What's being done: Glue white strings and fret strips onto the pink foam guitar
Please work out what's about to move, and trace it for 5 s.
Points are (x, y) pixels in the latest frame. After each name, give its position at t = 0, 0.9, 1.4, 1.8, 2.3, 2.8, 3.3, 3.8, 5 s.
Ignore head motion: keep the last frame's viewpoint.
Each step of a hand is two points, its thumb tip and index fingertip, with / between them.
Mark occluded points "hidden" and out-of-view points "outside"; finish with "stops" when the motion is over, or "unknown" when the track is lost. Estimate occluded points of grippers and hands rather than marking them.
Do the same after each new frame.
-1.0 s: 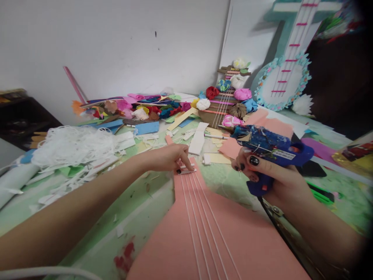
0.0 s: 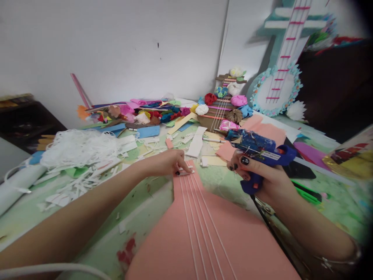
pink foam guitar: (207, 241) (204, 251) (147, 231) (112, 267) hidden hidden hidden hidden hidden
blue hot glue gun: (258, 152) (280, 147) (251, 158) (241, 204) hidden hidden hidden hidden hidden
left hand: (183, 170)/(192, 174) (179, 216)/(181, 194) (87, 197)/(111, 141) (41, 206)/(73, 148) unknown
right hand: (241, 159)/(240, 158) (256, 147)/(254, 148) (245, 169)/(256, 165) (246, 214)/(239, 203) unknown

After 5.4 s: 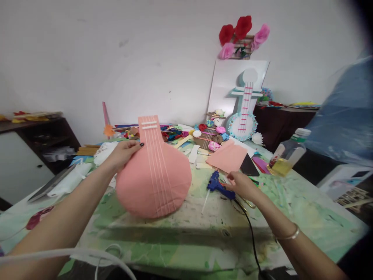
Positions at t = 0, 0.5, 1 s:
pink foam guitar: (154, 174) (177, 205) (200, 200)
blue hot glue gun: (218, 185) (226, 186) (278, 178)
left hand: (147, 145)/(142, 150) (167, 170)/(167, 174) (182, 173)/(183, 176)
right hand: (224, 185)/(228, 181) (236, 192)/(231, 183) (264, 190)/(267, 180)

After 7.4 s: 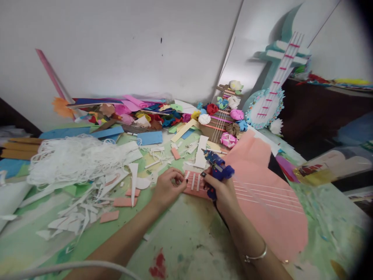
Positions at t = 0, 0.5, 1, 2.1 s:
small white fret strip: (186, 177) (197, 186) stops
left hand: (185, 181)/(183, 185) (199, 187)/(200, 195) (201, 192)/(200, 193) (198, 193)/(199, 196)
right hand: (203, 173)/(209, 172) (200, 182)/(205, 179) (197, 186)/(204, 181) (200, 186)/(206, 181)

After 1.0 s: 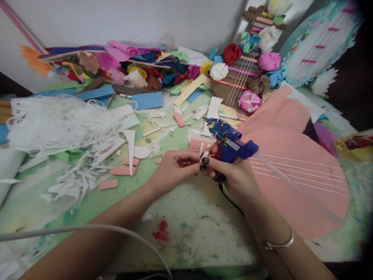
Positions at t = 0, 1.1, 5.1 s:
small white fret strip: (203, 159) (205, 162) (177, 139)
left hand: (210, 166)/(209, 167) (206, 168)/(207, 170) (178, 139)/(178, 140)

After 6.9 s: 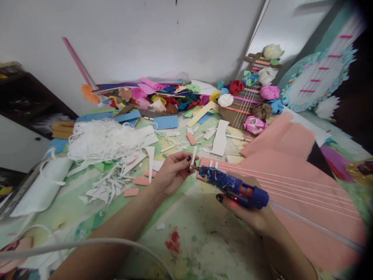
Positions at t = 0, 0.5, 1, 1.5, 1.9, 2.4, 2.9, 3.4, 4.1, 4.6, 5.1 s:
blue hot glue gun: (235, 187) (242, 183) (244, 181) (248, 180) (246, 182) (239, 187) (236, 188) (289, 176) (305, 178) stops
small white fret strip: (194, 157) (196, 164) (196, 164) (197, 162) (196, 163) (194, 161) (195, 159) (199, 164) (206, 166) stops
left hand: (197, 159)/(195, 159) (198, 164)/(198, 164) (199, 165)/(198, 165) (198, 165)/(198, 167) (198, 165)/(198, 166) (197, 163)/(196, 162) (197, 161)/(196, 162) (201, 164)/(199, 167) (206, 167)/(205, 169) stops
right hand: (221, 196)/(222, 197) (225, 191)/(230, 196) (226, 189)/(233, 196) (227, 188)/(231, 191) (226, 190)/(232, 194) (223, 195)/(227, 201) (223, 197)/(223, 199) (256, 183)/(261, 181) (268, 184)/(269, 186) (269, 185)/(269, 182) (267, 186)/(270, 183)

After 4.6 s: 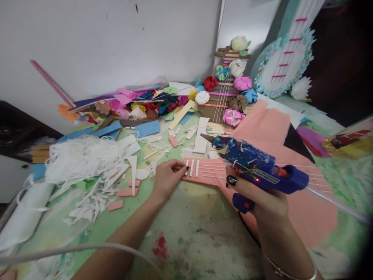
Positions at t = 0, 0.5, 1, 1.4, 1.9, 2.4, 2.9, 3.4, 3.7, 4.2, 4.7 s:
blue hot glue gun: (259, 166) (258, 165) (258, 166) (256, 165) (257, 166) (256, 165) (256, 165) (255, 165) (255, 166) (255, 166) (251, 164)
left hand: (188, 168)/(187, 169) (187, 169)/(187, 167) (187, 169)/(187, 166) (187, 168)/(188, 164) (186, 168)/(189, 166) (186, 168)/(188, 168) (181, 170)/(188, 168) (185, 171)/(188, 163) (186, 171)/(190, 166) (178, 166)/(187, 163) (180, 175)/(190, 173)
right hand: (228, 177)/(231, 173) (227, 178)/(230, 174) (227, 177)/(233, 177) (226, 178)/(233, 182) (225, 177)/(233, 181) (226, 178)/(230, 179) (224, 177)/(234, 182) (225, 178)/(234, 181) (225, 178)/(234, 182) (226, 177)/(230, 173) (224, 175)/(228, 172)

